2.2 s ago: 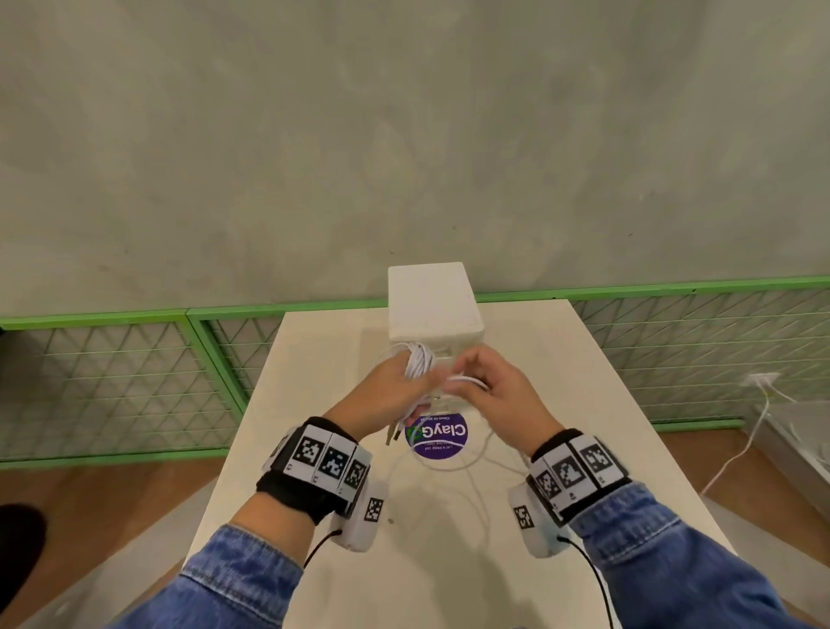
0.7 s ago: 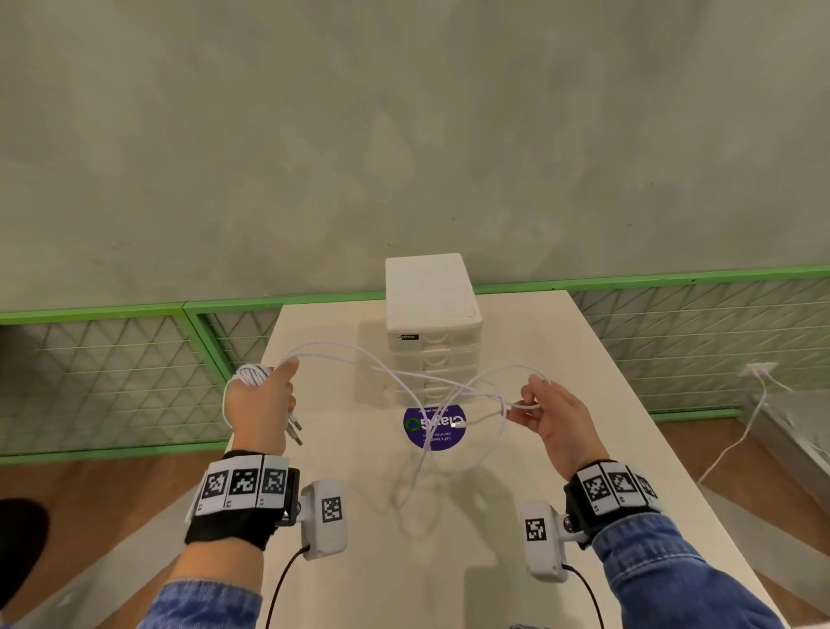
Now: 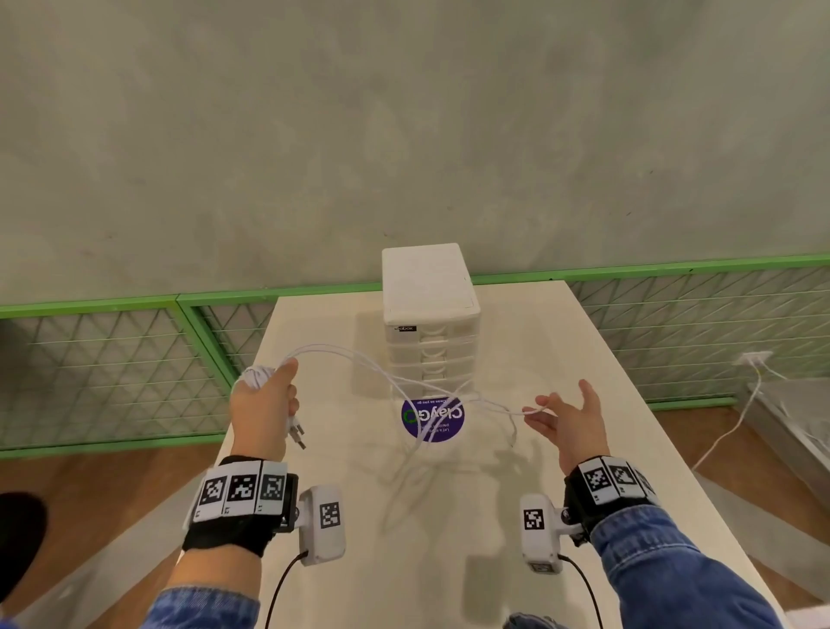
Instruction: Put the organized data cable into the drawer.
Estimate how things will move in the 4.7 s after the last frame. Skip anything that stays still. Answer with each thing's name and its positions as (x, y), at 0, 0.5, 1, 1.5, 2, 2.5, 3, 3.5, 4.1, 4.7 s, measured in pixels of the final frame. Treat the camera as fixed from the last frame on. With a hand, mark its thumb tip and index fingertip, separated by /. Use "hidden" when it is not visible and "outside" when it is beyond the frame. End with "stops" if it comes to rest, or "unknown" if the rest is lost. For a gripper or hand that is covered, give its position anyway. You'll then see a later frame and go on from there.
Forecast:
white data cable: (259, 379) (331, 366) (236, 358) (334, 357) (423, 390) (311, 320) (398, 389) (309, 335) (236, 348) (366, 351)
left hand: (295, 362)/(278, 378) (361, 355)/(340, 377) (270, 333)/(263, 350) (365, 351)/(348, 369) (437, 390)/(436, 408) (328, 294)/(342, 317) (441, 408)/(406, 410) (348, 337)/(331, 335) (279, 341)/(258, 354) (394, 362)/(377, 364)
right hand: (549, 398)/(569, 378) (441, 483)/(448, 460) (520, 494)/(523, 498) (466, 386)/(480, 354) (416, 376)/(408, 370) (413, 449)/(403, 451) (430, 404)/(431, 405) (491, 431)/(509, 441) (546, 422)/(536, 431) (487, 382)/(507, 341)

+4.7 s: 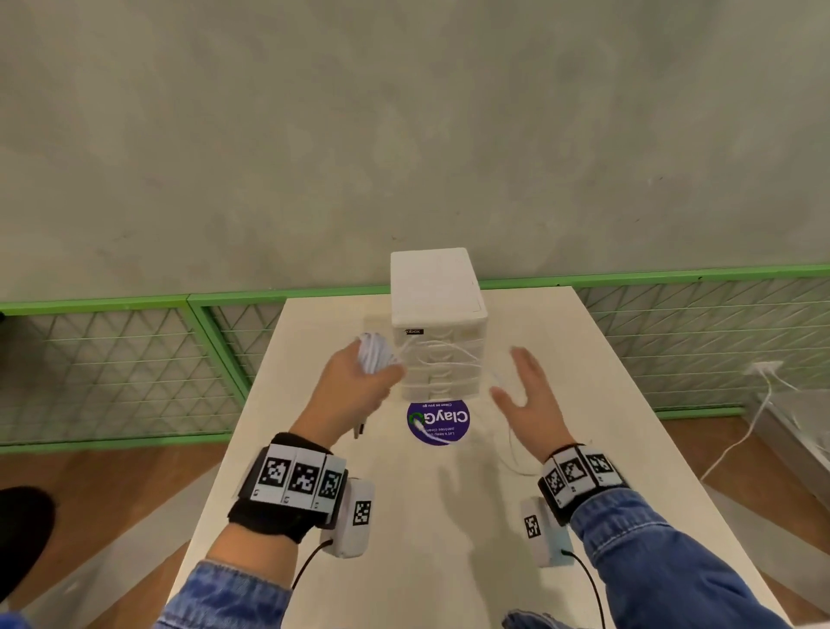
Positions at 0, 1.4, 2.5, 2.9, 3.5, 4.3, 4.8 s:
white data cable: (375, 353) (378, 341) (343, 314) (363, 327) (441, 409) (463, 421) (486, 403)
left hand: (402, 364)/(386, 366) (411, 340)/(394, 358) (331, 263)/(344, 289) (409, 314)/(380, 329) (447, 336)/(468, 410) (472, 368)/(463, 386) (480, 337)/(470, 360)
right hand: (493, 386)/(514, 346) (423, 390)/(409, 388) (425, 414)/(411, 428) (407, 383)/(398, 386) (434, 369)/(421, 368) (476, 362)/(459, 363) (490, 341)/(480, 350)

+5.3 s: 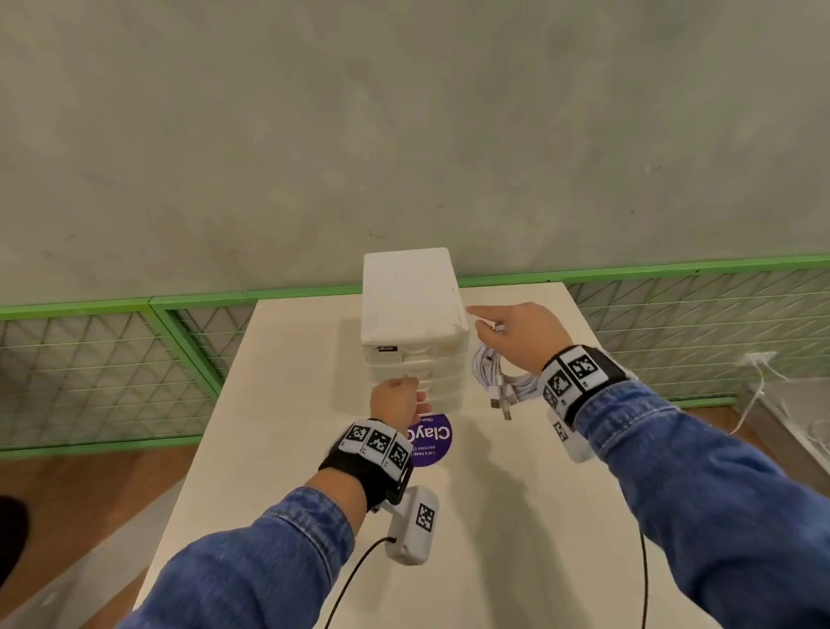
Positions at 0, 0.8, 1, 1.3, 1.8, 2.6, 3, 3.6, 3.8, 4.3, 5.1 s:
white data cable: (502, 374) (492, 371) (491, 368) (481, 371) (469, 368) (429, 398) (427, 394) (414, 401) (414, 392) (414, 377) (392, 372)
translucent white plastic drawer: (418, 371) (414, 369) (415, 379) (420, 405) (412, 409) (418, 410) (418, 410) (416, 411) (413, 401) (414, 385) (405, 382)
left hand: (416, 380)/(422, 384) (428, 367)/(425, 380) (432, 386)/(427, 397) (433, 432)/(433, 441) (410, 416)/(409, 446) (444, 423)/(413, 370) (448, 413)/(402, 384) (397, 325)/(371, 305) stops
right hand: (480, 319)/(470, 312) (460, 326)/(448, 318) (459, 323)/(452, 317) (458, 323)/(463, 331) (459, 317)/(462, 338) (436, 357)/(440, 377) (449, 391)/(437, 384) (422, 442)/(446, 405) (424, 430)/(431, 376) (433, 417)/(441, 399) (425, 421)/(407, 382)

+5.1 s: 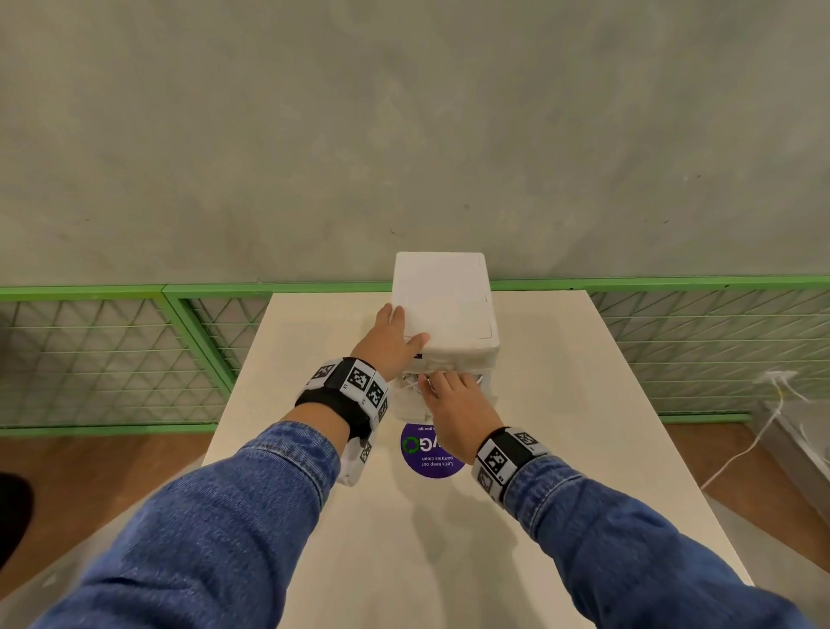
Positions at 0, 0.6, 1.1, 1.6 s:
translucent white plastic drawer: (427, 392) (429, 383) (437, 384) (442, 381)
right hand: (447, 433)/(430, 392) (452, 424)/(446, 405) (441, 419)/(438, 406) (457, 421)/(445, 401)

